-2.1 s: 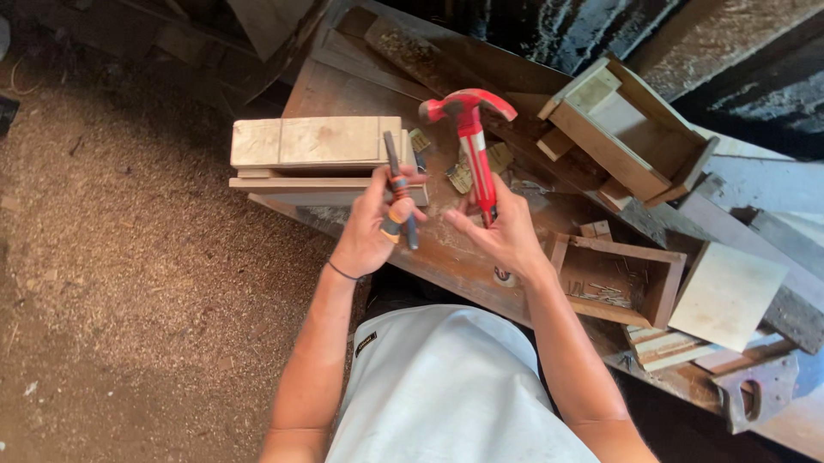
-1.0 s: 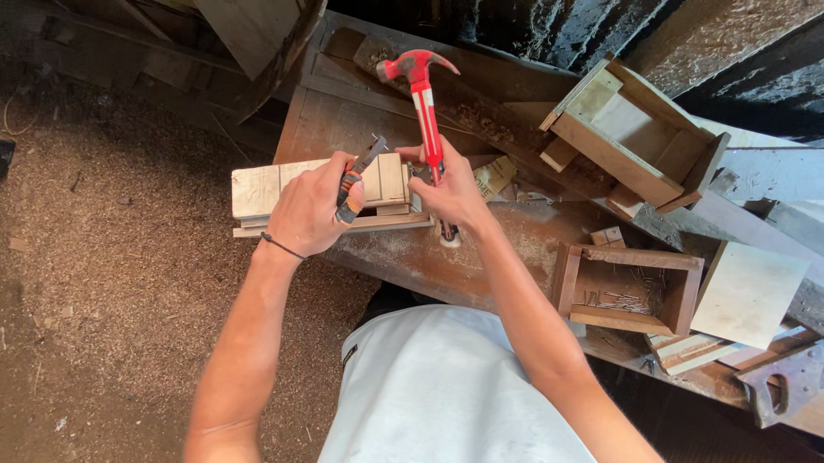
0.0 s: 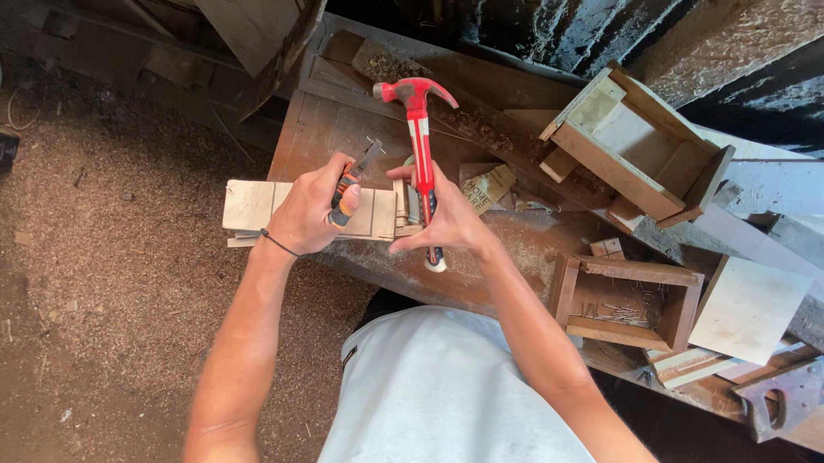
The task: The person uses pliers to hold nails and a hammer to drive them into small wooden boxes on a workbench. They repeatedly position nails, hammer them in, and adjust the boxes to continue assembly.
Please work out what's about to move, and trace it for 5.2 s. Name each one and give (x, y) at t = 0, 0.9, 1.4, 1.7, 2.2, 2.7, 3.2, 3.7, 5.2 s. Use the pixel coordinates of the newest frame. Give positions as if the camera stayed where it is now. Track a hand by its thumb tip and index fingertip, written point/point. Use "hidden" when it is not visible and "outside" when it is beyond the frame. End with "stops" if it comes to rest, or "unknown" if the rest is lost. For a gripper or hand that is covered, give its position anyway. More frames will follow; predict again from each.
red claw hammer: (421, 154) (429, 147) (428, 141) (435, 142) (432, 147) (431, 148) (427, 155) (319, 146) (281, 85)
orange-handled pliers: (352, 177) (358, 200) (340, 190) (338, 198) (349, 202) (357, 200) (335, 201) (166, 199) (192, 159)
pale plywood box with grooves: (318, 213) (321, 212) (313, 212) (311, 212) (310, 212) (311, 215) (304, 224) (227, 220) (209, 198)
small nail: (376, 145) (390, 171) (370, 159) (372, 169) (369, 169) (367, 169) (364, 170) (162, 160) (200, 125)
left hand: (363, 184)/(351, 175) (361, 207)/(348, 189) (346, 201)/(333, 187) (343, 209)/(332, 191) (350, 212)/(341, 194) (363, 211)/(350, 189) (342, 212)/(330, 197) (163, 206)/(184, 199) (212, 181)/(205, 168)
right hand: (393, 251)/(396, 171) (392, 226)/(402, 164) (392, 216)/(406, 157) (408, 213)/(411, 164) (395, 222)/(406, 156) (390, 221)/(413, 173) (387, 225)/(402, 167) (309, 205)/(331, 188) (299, 151)/(292, 153)

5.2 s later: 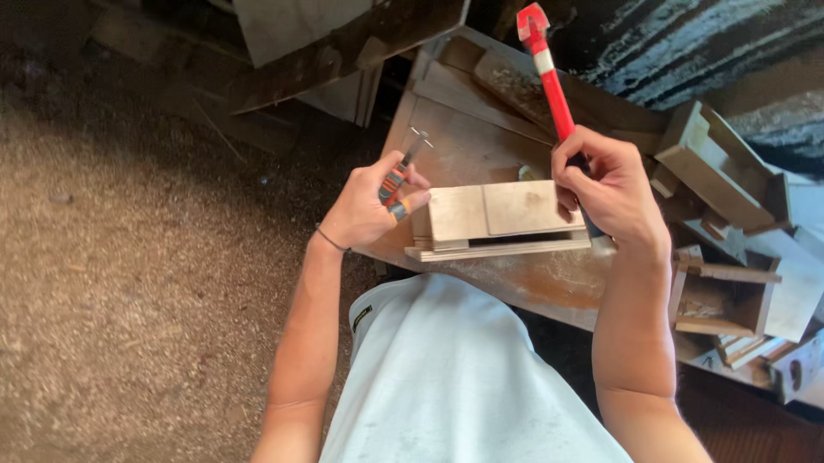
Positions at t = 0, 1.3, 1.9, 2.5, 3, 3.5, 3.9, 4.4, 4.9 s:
red claw hammer: (559, 105) (642, 176) (647, 188) (649, 187) (639, 148) (644, 156) (712, 208) (675, 218) (680, 219)
orange-handled pliers: (399, 172) (567, 204) (561, 202) (564, 202) (563, 200) (555, 202) stops
pale plywood box with grooves: (500, 219) (546, 223) (530, 223) (527, 220) (529, 222) (522, 222) (515, 220) stops
left hand: (429, 197)/(408, 183) (574, 209)/(570, 187) (566, 209)/(572, 183) (563, 209)/(577, 182) (566, 211)/(577, 184) (558, 209)/(570, 184) (553, 207)/(567, 183) stops
right hand: (556, 171)/(557, 173) (627, 225)/(630, 194) (639, 232)/(653, 183) (632, 231)/(658, 175) (624, 196)/(645, 136) (641, 206)/(652, 147) (721, 245)/(723, 196) (698, 256)/(687, 210) (709, 257)/(691, 207)

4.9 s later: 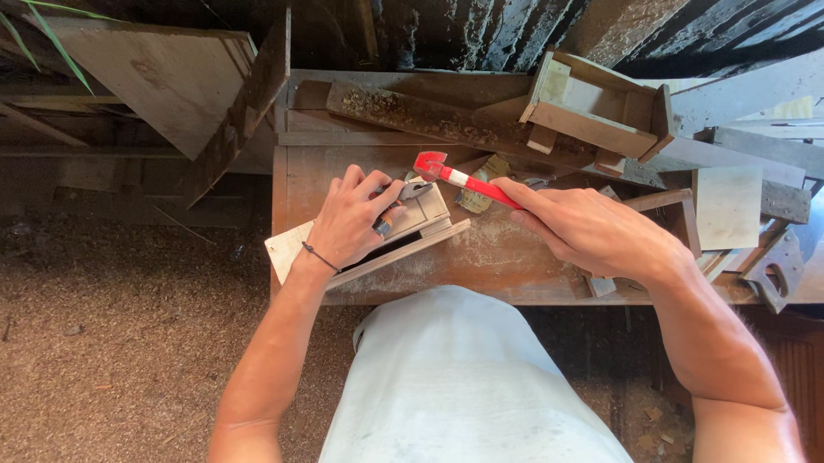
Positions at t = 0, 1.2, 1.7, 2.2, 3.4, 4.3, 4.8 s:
red claw hammer: (487, 190) (488, 189) (486, 189) (418, 185) (241, 175) (239, 177) (196, 217)
orange-handled pliers: (394, 203) (398, 203) (396, 205) (298, 223) (251, 252) (302, 191) hidden
pale plywood box with grooves: (363, 233) (364, 232) (364, 234) (369, 237) (303, 262) (308, 245) (364, 228)
left hand: (399, 212)/(402, 187) (403, 210)/(403, 187) (401, 214)/(401, 191) (315, 225)/(299, 204) (268, 248)/(261, 242) (312, 187)/(305, 174) (325, 272)/(299, 219)
right hand: (519, 218)/(497, 174) (517, 220)/(504, 179) (510, 215)/(500, 177) (450, 214)/(434, 195) (237, 204)/(246, 202) (213, 194)/(230, 188) (174, 234)/(189, 223)

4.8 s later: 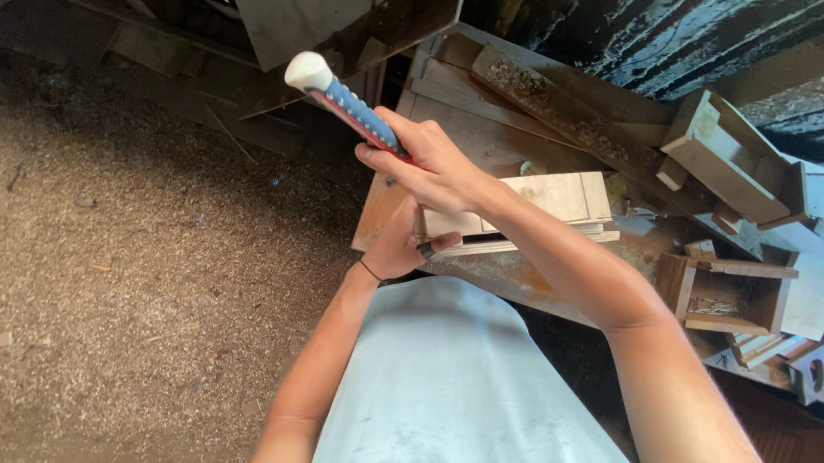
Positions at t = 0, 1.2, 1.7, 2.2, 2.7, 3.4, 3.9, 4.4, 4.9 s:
red claw hammer: (386, 144) (415, 154) (364, 172) (492, 102) (423, 149) (485, 153) (641, 188) (645, 200) (633, 215)
pale plywood box with grooves: (518, 211) (507, 216) (507, 216) (502, 207) (504, 221) (500, 219) (511, 214) (514, 218) (508, 226)
left hand: (460, 241)/(443, 178) (453, 228)/(438, 192) (455, 244)/(442, 193) (461, 253)/(443, 198) (461, 251)/(433, 193) (456, 248)/(436, 192) (443, 255)/(423, 185) (440, 256)/(425, 190) (440, 261)/(410, 199)
right hand: (362, 154)/(373, 147) (380, 174)/(428, 178) (338, 192)/(361, 200) (450, 112)/(503, 116) (386, 167)/(429, 177) (443, 177)/(473, 176) (597, 234)/(594, 163) (598, 245)/(597, 170) (592, 252)/(601, 187)

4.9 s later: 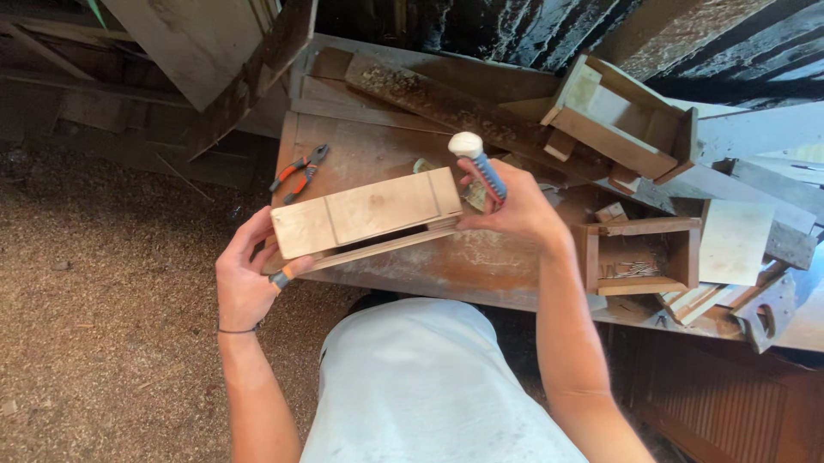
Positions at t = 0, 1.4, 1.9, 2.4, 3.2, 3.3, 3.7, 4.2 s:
red claw hammer: (492, 186) (493, 205) (423, 203) (323, 244) (337, 179) (330, 180) (329, 177) (330, 186)
pale plywood box with grooves: (368, 219) (368, 217) (317, 226) (294, 228) (354, 215) (353, 219) (363, 217) (366, 218)
left hand: (311, 263)/(273, 209) (304, 268)/(266, 203) (285, 264)/(234, 190) (234, 181)/(263, 172) (393, 272)/(364, 216) (399, 268)/(365, 210) (400, 263)/(370, 214) (395, 255)/(376, 218)
right hand: (459, 229)/(459, 164) (448, 215)/(467, 184) (447, 180)/(442, 187) (381, 257)/(338, 220) (349, 198)/(365, 179) (344, 199)/(365, 178) (342, 195)/(357, 179) (343, 194)/(353, 177)

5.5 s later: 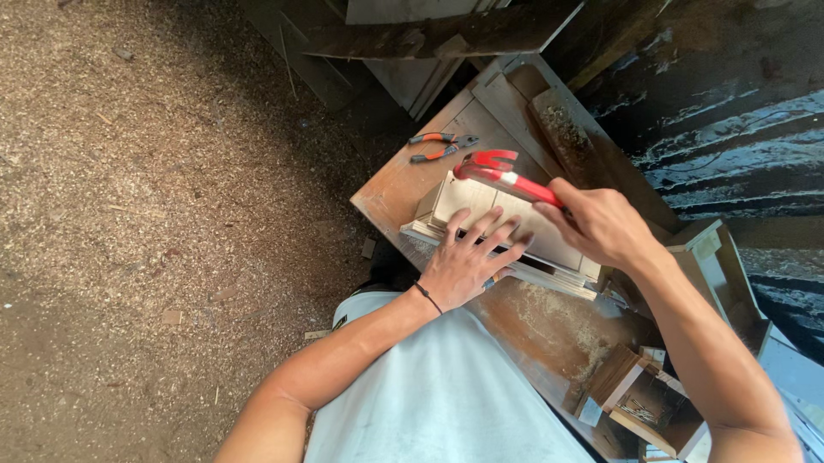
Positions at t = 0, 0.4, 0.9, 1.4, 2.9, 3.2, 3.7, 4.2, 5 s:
red claw hammer: (530, 188) (560, 166) (582, 175) (681, 238) (634, 234) (599, 204) (611, 193) (706, 235) (716, 280)
orange-handled pliers: (444, 145) (444, 145) (444, 145) (444, 145) (444, 145) (454, 147) (469, 121) (567, 209) (596, 257)
small nail: hidden hidden hidden hidden hidden hidden (510, 111) (632, 214) hidden
left hand: (503, 269)/(528, 240) (502, 270)/(530, 238) (507, 272)/(531, 236) (574, 278)/(589, 221) (521, 147)/(521, 129) (458, 168)/(460, 123) (473, 137)/(480, 110) (571, 234)/(612, 198) (611, 291)/(641, 236)
right hand: (544, 206)/(559, 203) (556, 193)/(566, 193) (578, 195)/(591, 195) (644, 257)/(653, 267) (592, 260)/(612, 249) (565, 231)/(581, 233) (562, 212)/(580, 224) (617, 223)/(650, 251) (643, 271)/(663, 293)

